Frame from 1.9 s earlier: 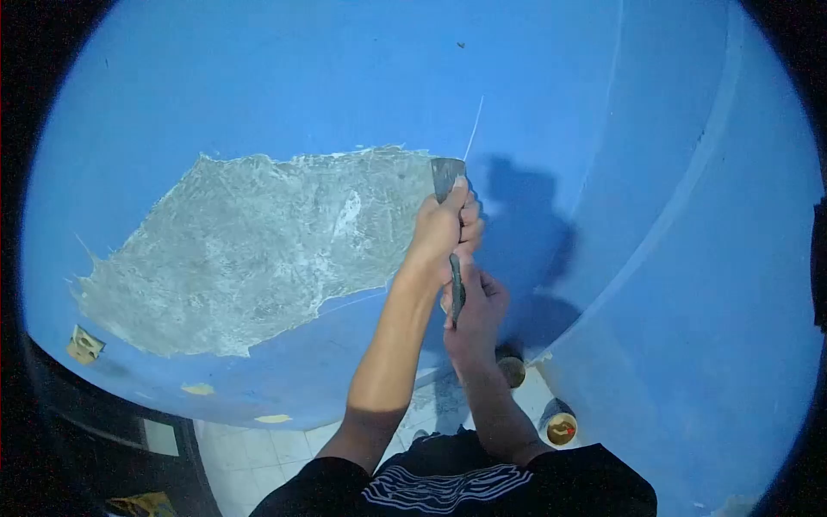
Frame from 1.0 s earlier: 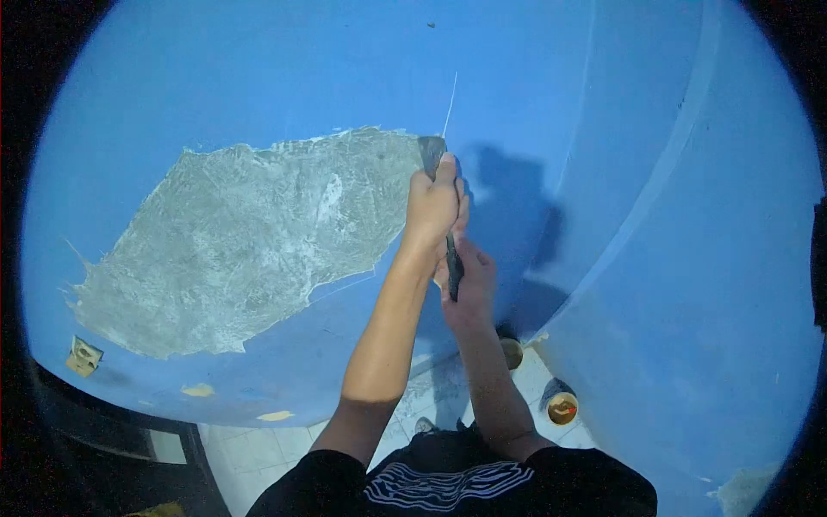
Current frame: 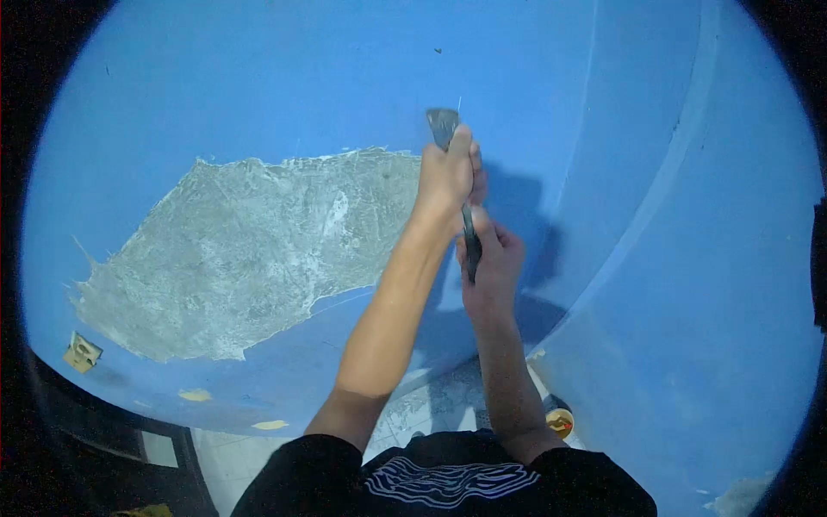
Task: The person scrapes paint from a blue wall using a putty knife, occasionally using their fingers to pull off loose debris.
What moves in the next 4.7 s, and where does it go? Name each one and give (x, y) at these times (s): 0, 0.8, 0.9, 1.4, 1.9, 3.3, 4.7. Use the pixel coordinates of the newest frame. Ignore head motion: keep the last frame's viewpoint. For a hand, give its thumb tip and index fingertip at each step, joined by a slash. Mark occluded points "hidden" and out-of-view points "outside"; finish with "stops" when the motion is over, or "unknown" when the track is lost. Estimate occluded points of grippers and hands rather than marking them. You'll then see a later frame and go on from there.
metal putty knife with dark handle: (460, 189) (447, 235) (457, 182) (456, 229) (458, 222) (464, 217) (475, 187)
left hand: (471, 124)/(474, 151) (452, 170)/(457, 196) (463, 136)/(465, 165) (449, 171)/(460, 201) (457, 165)/(466, 190) (461, 157)/(468, 184) (468, 136)/(474, 164)
right hand: (476, 210)/(466, 228) (464, 251)/(455, 268) (475, 216)/(464, 232) (475, 251)/(465, 270) (478, 244)/(471, 261) (489, 231)/(480, 248) (495, 215)/(490, 235)

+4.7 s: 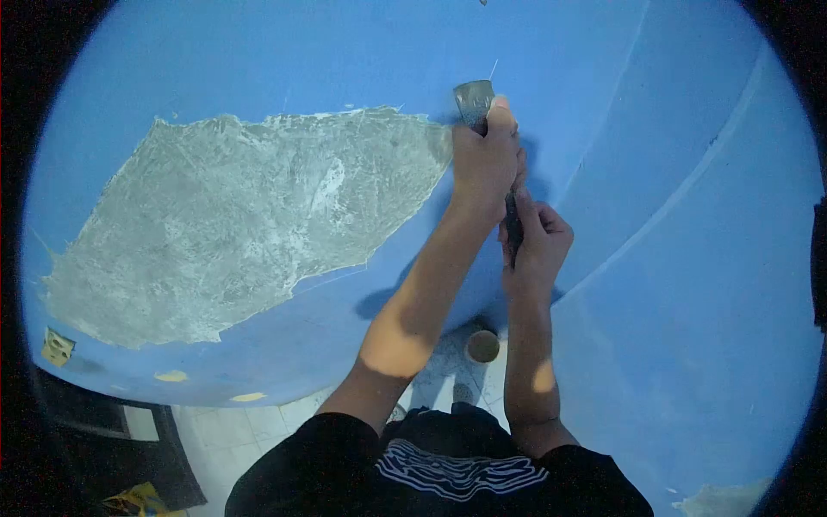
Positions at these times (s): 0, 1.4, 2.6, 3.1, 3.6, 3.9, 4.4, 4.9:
metal putty knife with dark handle: (499, 168) (488, 192) (515, 151) (506, 173) (507, 176) (504, 175) (517, 151) (519, 162)
left hand: (500, 107)/(503, 141) (493, 118)/(498, 149) (517, 84)/(526, 120) (502, 101)/(514, 138) (503, 105)/(519, 139) (503, 103)/(518, 135) (516, 91)/(520, 123) (515, 101)/(523, 130)
right hand: (517, 202)/(508, 224) (513, 208)/(507, 231) (528, 182)/(519, 204) (527, 191)/(517, 216) (537, 195)/(531, 220) (527, 187)/(521, 217) (531, 176)/(530, 205) (539, 184)/(538, 214)

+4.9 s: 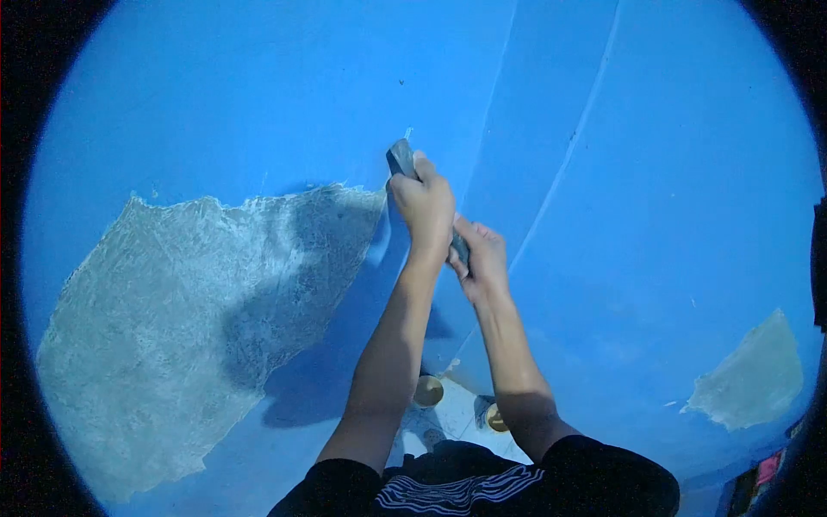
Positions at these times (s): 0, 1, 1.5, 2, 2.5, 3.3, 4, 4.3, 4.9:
metal putty knife with dark handle: (434, 207) (425, 220) (426, 213) (399, 282) (409, 257) (439, 306) (409, 281) (411, 248) (435, 196)
left hand: (419, 158)/(430, 181) (410, 162)/(424, 184) (414, 164)/(425, 190) (391, 230)/(408, 252) outside outside outside outside outside
right hand: (455, 218)/(460, 241) (449, 225)/(456, 248) (448, 227)/(453, 251) (416, 300)/(400, 300) (427, 279)/(430, 299) (449, 322)/(434, 331) (427, 297)/(419, 285) (436, 276)/(427, 273) (453, 224)/(437, 230)

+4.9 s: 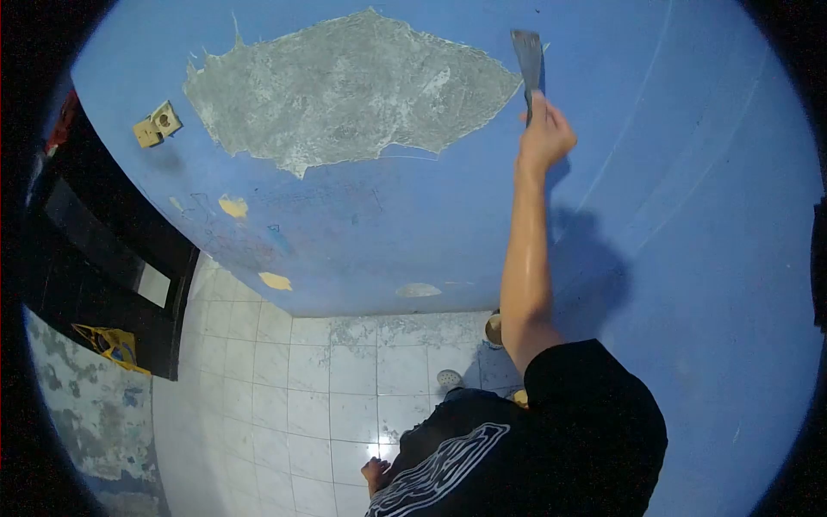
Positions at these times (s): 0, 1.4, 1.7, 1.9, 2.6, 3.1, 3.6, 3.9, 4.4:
metal putty knife with dark handle: (531, 74) (526, 121) (524, 116) (534, 138) (531, 114) (519, 111) (514, 121) (522, 118) (524, 116)
left hand: (381, 458)/(380, 461) (370, 473)/(376, 475) (376, 477)/(378, 479) (386, 473)/(383, 473) (341, 377)/(342, 386) (539, 136)/(533, 125) (529, 137)/(511, 125) (529, 131)/(523, 121) (533, 122)/(523, 115)
right hand: (536, 95)/(531, 102) (537, 133)/(532, 152) (533, 129)/(529, 149) (537, 148)/(531, 168) (536, 130)/(526, 153) (532, 138)/(521, 148) (521, 142)/(507, 151) (529, 134)/(515, 149) (531, 135)/(518, 151)

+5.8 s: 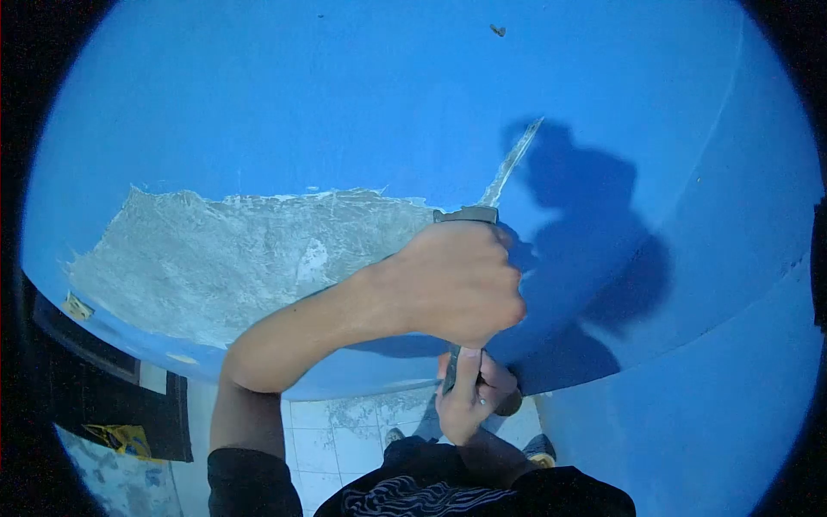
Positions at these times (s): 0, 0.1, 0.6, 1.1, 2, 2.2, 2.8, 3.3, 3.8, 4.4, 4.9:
metal putty knife with dark handle: (461, 297) (464, 298) (484, 291) (465, 288) (465, 286) (483, 278) (479, 293) (481, 286) (475, 285) (481, 300) (489, 285)
left hand: (474, 325)/(468, 300) (480, 325)/(473, 301) (491, 316)/(485, 293) (479, 315)/(473, 292) (474, 316)/(468, 297) (489, 311)/(486, 286) (533, 325)/(477, 292) (511, 310)/(485, 287) (509, 306)/(481, 284) (518, 306)/(484, 286) (532, 296)/(495, 279)
right hand: (467, 343)/(447, 359) (478, 345)/(452, 364) (495, 334)/(475, 362) (481, 335)/(460, 352) (477, 335)/(453, 362) (500, 326)/(477, 354) (496, 332)/(471, 363) (493, 331)/(473, 361) (492, 326)/(478, 349) (499, 339)/(478, 365) (511, 328)/(496, 348)

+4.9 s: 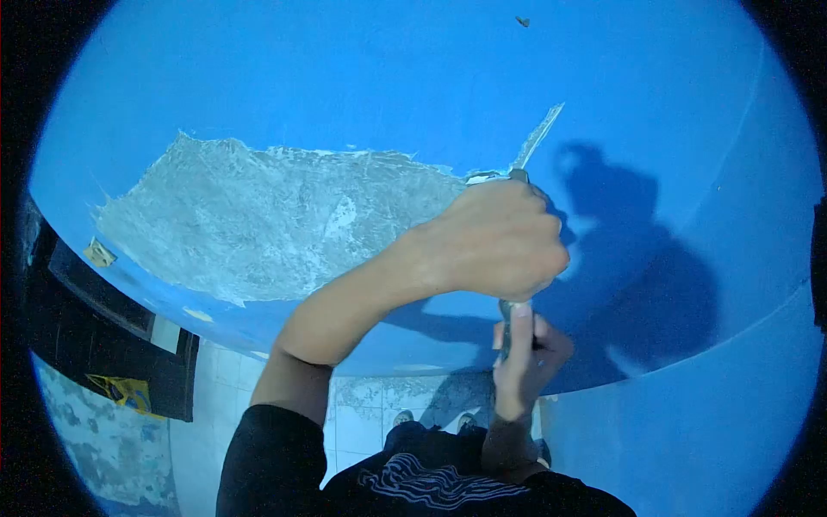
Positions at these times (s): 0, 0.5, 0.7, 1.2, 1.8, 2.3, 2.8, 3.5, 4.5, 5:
metal putty knife with dark handle: (507, 262) (520, 255) (512, 260) (527, 245) (518, 256) (495, 265) (496, 264) (489, 319) (409, 295) (445, 320)
left hand: (547, 277)/(512, 256) (537, 270)/(525, 252) (551, 272)/(517, 252) (565, 257)/(521, 241) (479, 341)/(475, 339) (361, 458)/(358, 462) (336, 475)/(338, 481) (308, 472)/(311, 478) (318, 475)/(320, 481) (317, 475)/(319, 480)
right hand: (524, 308)/(506, 326) (534, 301)/(520, 321) (531, 306)/(518, 313) (539, 286)/(530, 303) (531, 312)/(523, 310) (502, 314)/(486, 314) (502, 315)/(481, 331) (504, 345)/(490, 386) (440, 334)/(429, 374) (455, 341)/(439, 364)

